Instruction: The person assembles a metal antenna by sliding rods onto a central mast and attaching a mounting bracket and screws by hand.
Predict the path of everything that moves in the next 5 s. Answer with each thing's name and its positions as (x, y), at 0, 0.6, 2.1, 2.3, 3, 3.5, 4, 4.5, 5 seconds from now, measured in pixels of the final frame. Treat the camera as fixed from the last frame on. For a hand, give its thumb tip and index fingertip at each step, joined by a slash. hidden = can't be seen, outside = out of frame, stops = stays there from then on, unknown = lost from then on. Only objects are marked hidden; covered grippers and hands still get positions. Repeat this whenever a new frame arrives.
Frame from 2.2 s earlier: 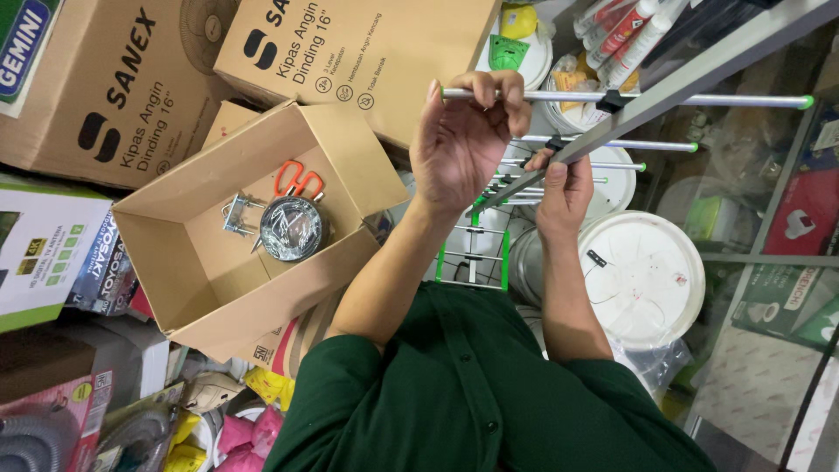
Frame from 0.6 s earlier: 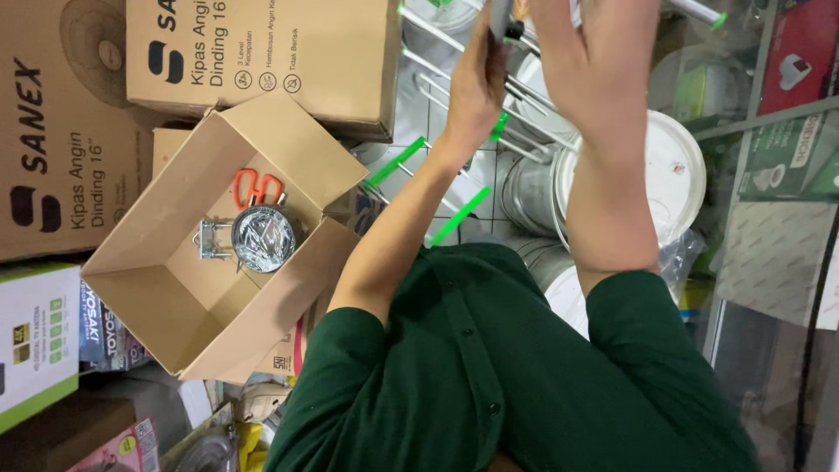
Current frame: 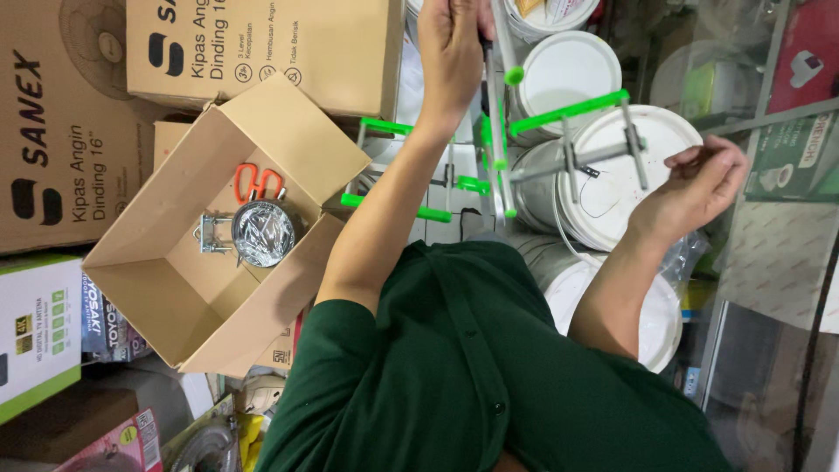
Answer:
silver and green TV antenna: (494, 131) (506, 160) (461, 151) (462, 148) (476, 141) (481, 141) (465, 149) stops
left hand: outside/(480, 21) outside (434, 125)/(455, 122) (431, 141)/(448, 128) (426, 152)/(444, 141) (472, 192)/(473, 173) (481, 176)/(482, 174) (462, 159)/(481, 171) (462, 161)/(480, 175)
right hand: (731, 155)/(711, 147) (551, 154)/(532, 143) (493, 197)/(487, 188) (496, 188)/(493, 184) (523, 151)/(514, 159) (520, 162)/(518, 163) (515, 162)/(510, 164) (555, 103)/(563, 76) (554, 86)/(587, 49)

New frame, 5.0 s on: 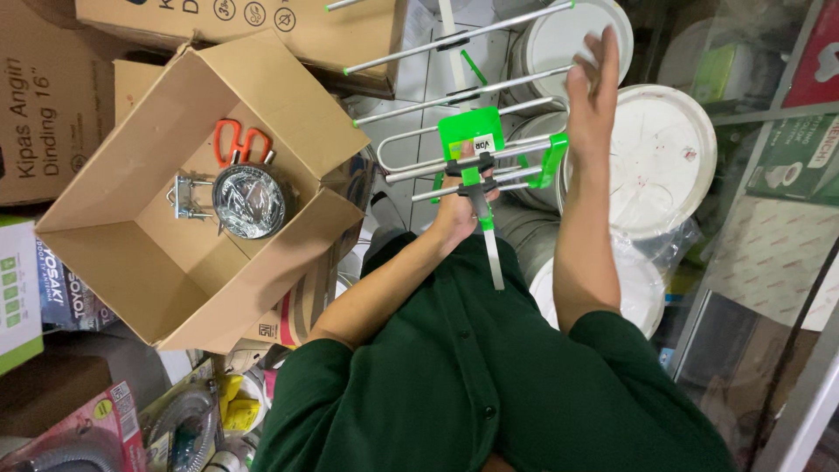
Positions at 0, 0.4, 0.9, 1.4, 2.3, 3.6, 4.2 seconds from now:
right hand: (571, 68)/(613, 29) (571, 25)/outside outside outside (544, 29)/(547, 46) outside (561, 17)/(554, 30)

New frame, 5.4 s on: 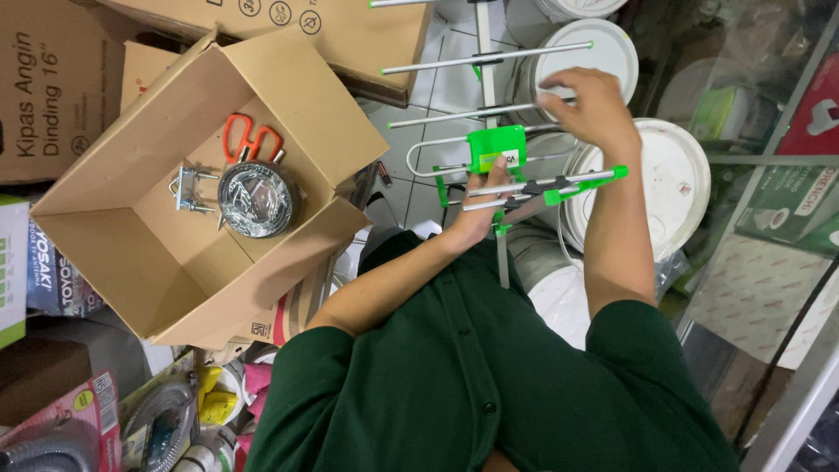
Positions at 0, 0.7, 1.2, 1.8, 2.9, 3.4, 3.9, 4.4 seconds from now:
silver and green TV antenna: (497, 147) (494, 150) (493, 148) (459, 133) (424, 59) (423, 59) (378, 29) (378, 29)
left hand: (501, 159)/(506, 174) (501, 161)/(504, 175) (496, 163)/(502, 175) (463, 145)/(473, 153) (425, 112)/(428, 95) (433, 153)/(429, 132) (411, 209)/(389, 180) (160, 284)/(108, 260)
right hand: (541, 99)/(546, 91) (477, 116)/(499, 118) (564, 115)/(574, 103) (535, 155)/(538, 134) (460, 187)/(459, 152) (463, 183)/(470, 156) (442, 191)/(439, 177) (209, 256)/(171, 239)

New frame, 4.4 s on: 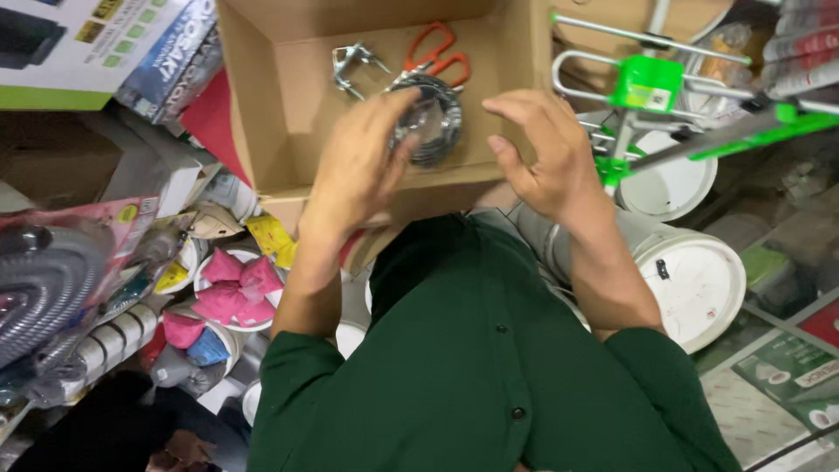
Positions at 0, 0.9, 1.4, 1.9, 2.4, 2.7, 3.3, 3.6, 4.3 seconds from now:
metal U-bolt mounting bracket: (357, 69) (376, 96) (458, 123) (609, 167) (614, 189) (603, 185) stops
left hand: (416, 139)/(413, 88) (333, 90)/(318, 46) (438, 116)/(444, 60) (680, 198)/(709, 136) (698, 192)/(691, 184) (686, 195)/(685, 180) (673, 181)/(673, 168) (677, 178)/(676, 163) (679, 175)/(682, 158)
right hand: (494, 142)/(492, 105) (376, 68)/(350, 43) (465, 85)/(467, 46) (726, 188)/(694, 164) (700, 218)/(720, 201) (683, 200)/(664, 203) (693, 202)/(693, 191) (684, 201)/(664, 191) (688, 210)/(727, 190)

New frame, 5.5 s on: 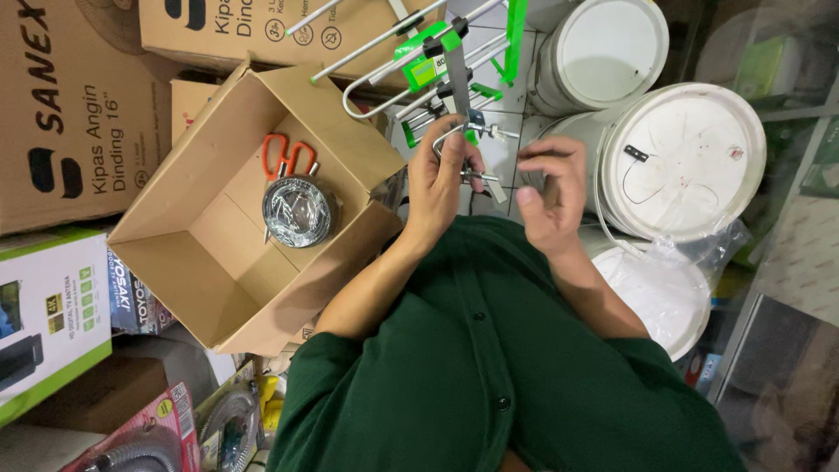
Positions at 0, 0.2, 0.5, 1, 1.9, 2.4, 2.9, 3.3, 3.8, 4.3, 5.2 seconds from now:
metal U-bolt mounting bracket: (472, 148) (473, 144) (485, 153) (489, 152) (477, 145) (478, 147) (501, 160) (507, 166) (495, 172) (514, 202) (530, 202)
left hand: (455, 136)/(466, 120) (457, 135)/(469, 122) (467, 139)/(477, 132) (480, 148)/(477, 131) (465, 147)/(463, 130) (468, 147)/(467, 130) (493, 166)/(484, 148) (504, 177)/(500, 159) (500, 187)/(494, 172) (510, 217)/(512, 203) (522, 211)/(520, 192)
right hand: (521, 190)/(522, 166) (490, 208)/(495, 172) (487, 194)/(499, 175) (496, 193)/(507, 169) (503, 200)/(510, 183) (506, 203)/(511, 177) (494, 199)/(496, 177) (512, 197)/(512, 185) (513, 196)/(514, 184) (535, 222)/(535, 211) (550, 219)/(549, 208)

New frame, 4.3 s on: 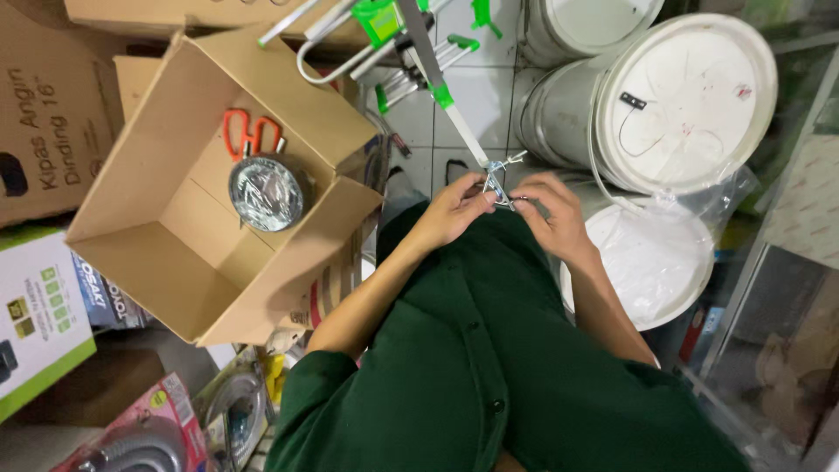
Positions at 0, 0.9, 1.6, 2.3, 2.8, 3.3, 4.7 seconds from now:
metal U-bolt mounting bracket: (497, 181) (514, 179) (514, 176) (511, 161) (505, 156) (502, 154) (503, 139)
left hand: (492, 196)/(496, 180) (506, 187)/(505, 167) (494, 153)/(508, 155) (494, 159)/(494, 140) (487, 153)/(487, 136) (488, 156)/(485, 133) (496, 153)/(485, 125)
right hand: (518, 202)/(518, 191) (534, 198)/(533, 187) (534, 198)/(533, 187) (530, 190)/(530, 170) (528, 177)/(525, 164) (528, 172)/(523, 160) (530, 158)/(525, 144)

